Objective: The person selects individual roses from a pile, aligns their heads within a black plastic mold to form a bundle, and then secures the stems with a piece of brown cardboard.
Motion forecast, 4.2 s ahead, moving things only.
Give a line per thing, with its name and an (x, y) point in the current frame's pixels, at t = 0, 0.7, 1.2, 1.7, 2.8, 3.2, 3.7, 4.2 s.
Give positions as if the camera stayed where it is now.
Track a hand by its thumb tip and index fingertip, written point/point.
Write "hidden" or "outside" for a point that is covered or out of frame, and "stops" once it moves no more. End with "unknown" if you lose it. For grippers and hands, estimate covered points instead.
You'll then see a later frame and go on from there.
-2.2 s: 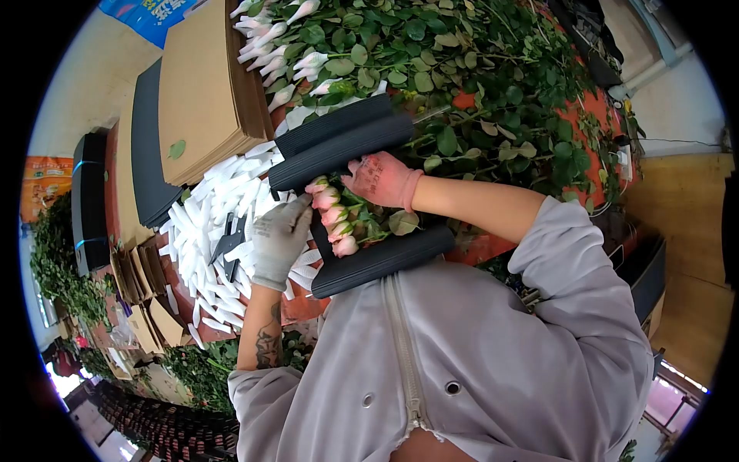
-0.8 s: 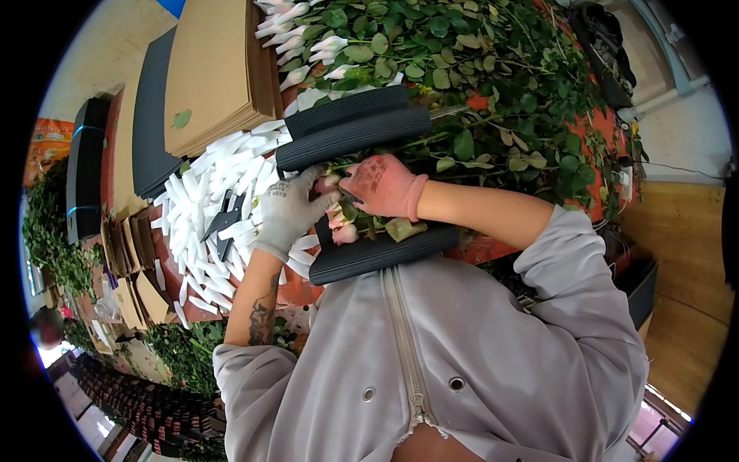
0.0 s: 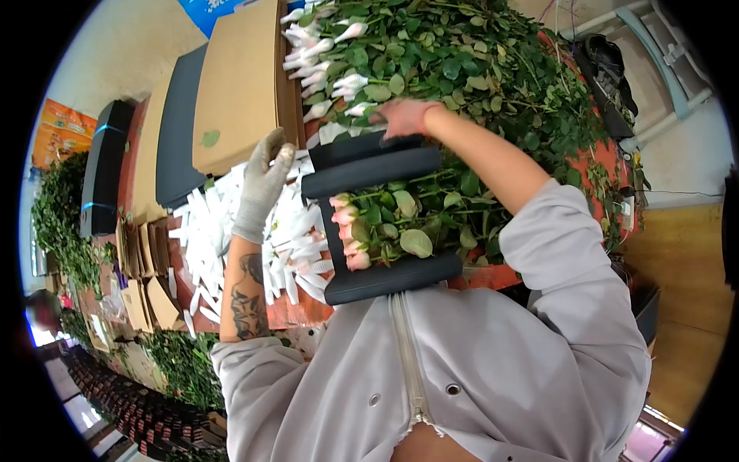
black wrapping sheet: (372, 169) (378, 289) (387, 249) (383, 241) (383, 284) (400, 294) (408, 280) (410, 264)
small brown cardboard piece: hidden hidden (152, 312) (155, 302) (362, 214) (374, 229) (366, 231) (364, 220)
left hand: (287, 146)/(278, 131) (324, 300)/(327, 257) (182, 268)/(166, 270) (173, 306)/(151, 319) (331, 281)/(364, 257) (368, 312)/(373, 271) (375, 289)/(368, 279) (388, 300)/(375, 265)
right hand: (385, 139)/(377, 121) (364, 214)/(341, 221) (367, 264)/(347, 249) (366, 265)/(348, 244) (381, 209)/(366, 186) (380, 215)/(376, 211) (380, 221)/(391, 219) (378, 216)/(386, 201)

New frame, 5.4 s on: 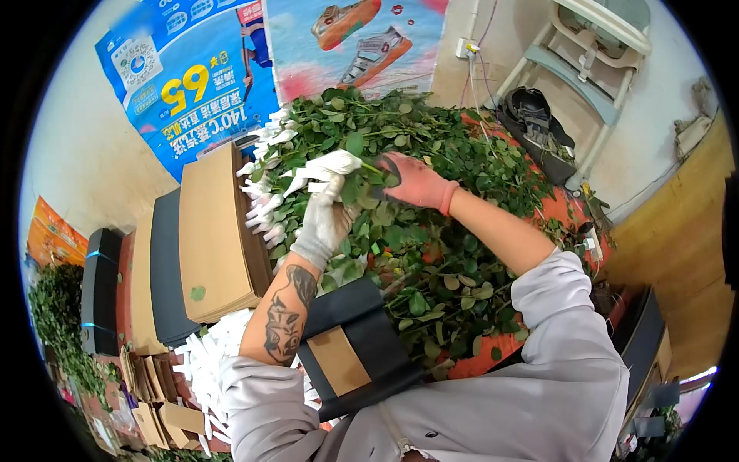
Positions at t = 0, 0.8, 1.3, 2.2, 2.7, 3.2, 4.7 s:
small bunch of pink roses: (387, 176) (651, 123) (468, 234) (380, 365) (385, 366) (392, 360) (392, 360)
left hand: (338, 175)/(344, 164) (341, 279)/(342, 266) (273, 230)/(272, 218) (346, 384)/(349, 363) (339, 369)/(337, 353) (335, 366)/(329, 350) (299, 362)/(296, 354)
right hand: (379, 194)/(377, 164) (671, 103)/(667, 96) (502, 246)/(472, 218) (380, 371)/(369, 353) (380, 375)/(366, 350) (330, 223)/(318, 199) (318, 190)/(307, 181)

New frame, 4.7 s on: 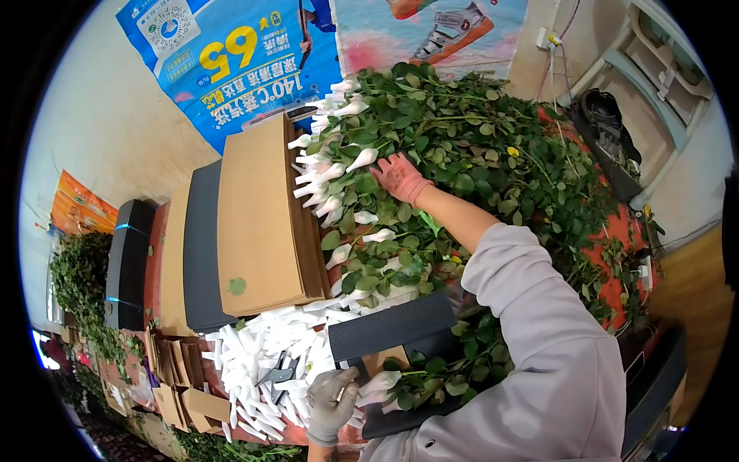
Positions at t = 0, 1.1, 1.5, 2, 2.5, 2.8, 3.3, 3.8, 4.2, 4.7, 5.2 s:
long-stemmed pink rose: hidden hidden hidden (414, 161) (656, 46) hidden hidden (711, 145) (676, 166) (598, 199) (449, 241)
long-stemmed pink rose: hidden hidden hidden hidden hidden hidden hidden hidden hidden (422, 250) (426, 277)
left hand: (354, 383)/(352, 374) (306, 335)/(301, 316) (374, 241)/(363, 213) (381, 238)/(370, 222) (345, 185)/(342, 185) (354, 193)/(349, 189) (366, 224)/(363, 214) (355, 214)/(353, 195) (356, 212)/(351, 197) (365, 239)/(378, 235) (345, 252)/(375, 251)
right hand: (387, 178)/(374, 167) (430, 221)/(425, 208) (447, 240)/(435, 226) (396, 172)/(392, 166) unknown

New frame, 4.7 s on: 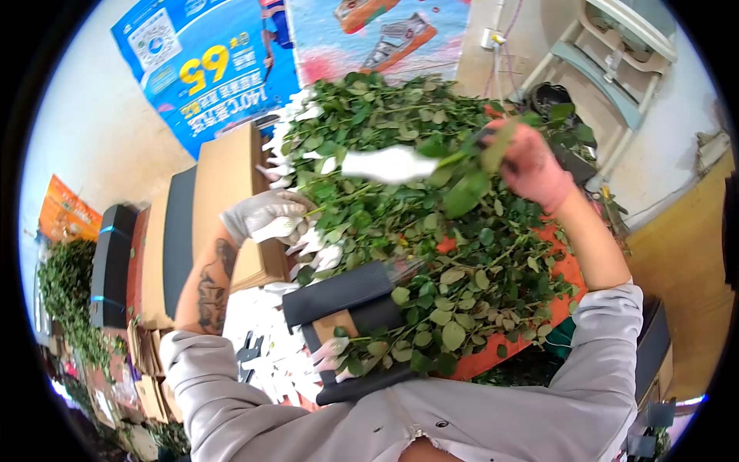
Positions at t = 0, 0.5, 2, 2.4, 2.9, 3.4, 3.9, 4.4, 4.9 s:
small bunch of pink roses: (398, 344) (398, 344) (398, 344) (398, 344) (398, 344) (386, 352) (392, 351) (389, 354) (385, 355)
long-stemmed pink rose: (485, 150) (377, 211) (380, 323) (371, 319) stops
long-stemmed pink rose: (352, 219) (357, 240) (361, 321) (363, 313) stops
left hand: (302, 207)/(315, 208) (284, 215)/(312, 220) (320, 360)/(307, 340) (320, 345)/(313, 337) (328, 372)/(327, 357) (333, 364)/(333, 351) (327, 379)/(329, 367) (341, 398)/(333, 372) (357, 399)/(346, 376)
right hand: (499, 162)/(480, 142) (373, 219)/(357, 194) (394, 322)/(381, 301) (404, 315)/(387, 299) (378, 366)/(362, 351) (366, 370)/(365, 360) (371, 366)/(368, 355) (368, 371)/(362, 360) (361, 357)/(360, 350)

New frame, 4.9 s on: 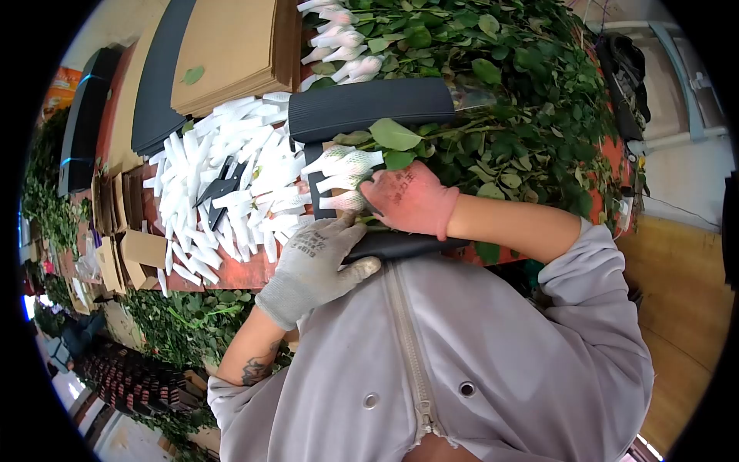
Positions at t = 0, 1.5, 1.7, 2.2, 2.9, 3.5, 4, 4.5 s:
long-stemmed pink rose: (421, 150) (421, 150) (421, 150) (421, 150) (421, 150) (421, 150) (412, 149) (644, 66)
left hand: (372, 263)/(359, 225) (351, 226)/(350, 200) (352, 228)/(351, 203) (352, 225)/(354, 212) (317, 194)/(319, 185) (349, 221)/(351, 193) (347, 225)/(349, 201) (348, 227)/(346, 206)
right hand: (381, 204)/(381, 193) (388, 216)/(381, 198) (387, 197)/(379, 174) (384, 190)/(376, 175) (380, 181)/(373, 169) (387, 193)/(376, 179) (384, 179)/(369, 149) (651, 44)/(656, 22)

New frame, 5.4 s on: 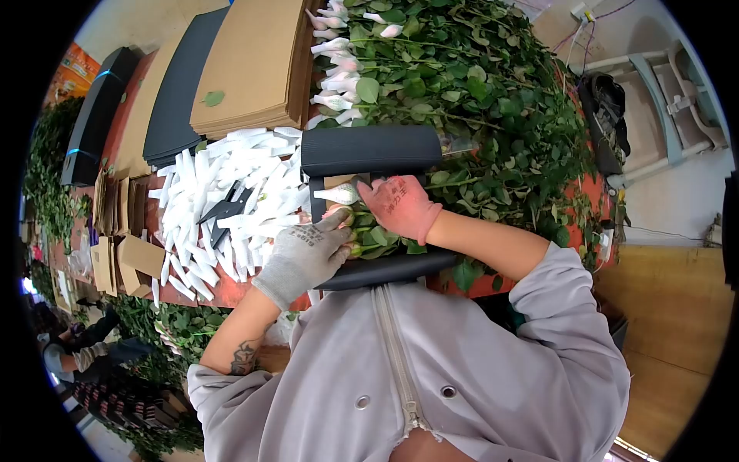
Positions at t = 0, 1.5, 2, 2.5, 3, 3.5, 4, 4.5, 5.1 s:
long-stemmed pink rose: (406, 191) (407, 198) (407, 198) (407, 198) (407, 198) (407, 198) (407, 198) (407, 198) (393, 205)
long-stemmed pink rose: hidden (394, 97) (562, 22) (625, 110) (411, 180) (407, 184) (401, 188) (403, 189) (397, 179)
white foam net sleeve: hidden hidden outside (527, 47) (339, 183) (336, 180) (334, 182) (253, 194) hidden
left hand: (347, 249)/(347, 236) (353, 227)/(352, 194) (357, 246)/(354, 198) (355, 246)/(348, 204) (351, 246)/(345, 210) (313, 191)/(315, 191) (317, 178)/(312, 196) (258, 205)/(255, 206) (337, 206)/(339, 196)
right hand: (379, 205)/(368, 188) (352, 117)/(348, 98) (546, 17)/(543, 9) (636, 141)/(634, 99) (388, 183)/(372, 170) (375, 193)/(363, 181) (370, 189)/(366, 178) (369, 191)/(364, 181) (367, 224)/(371, 209)

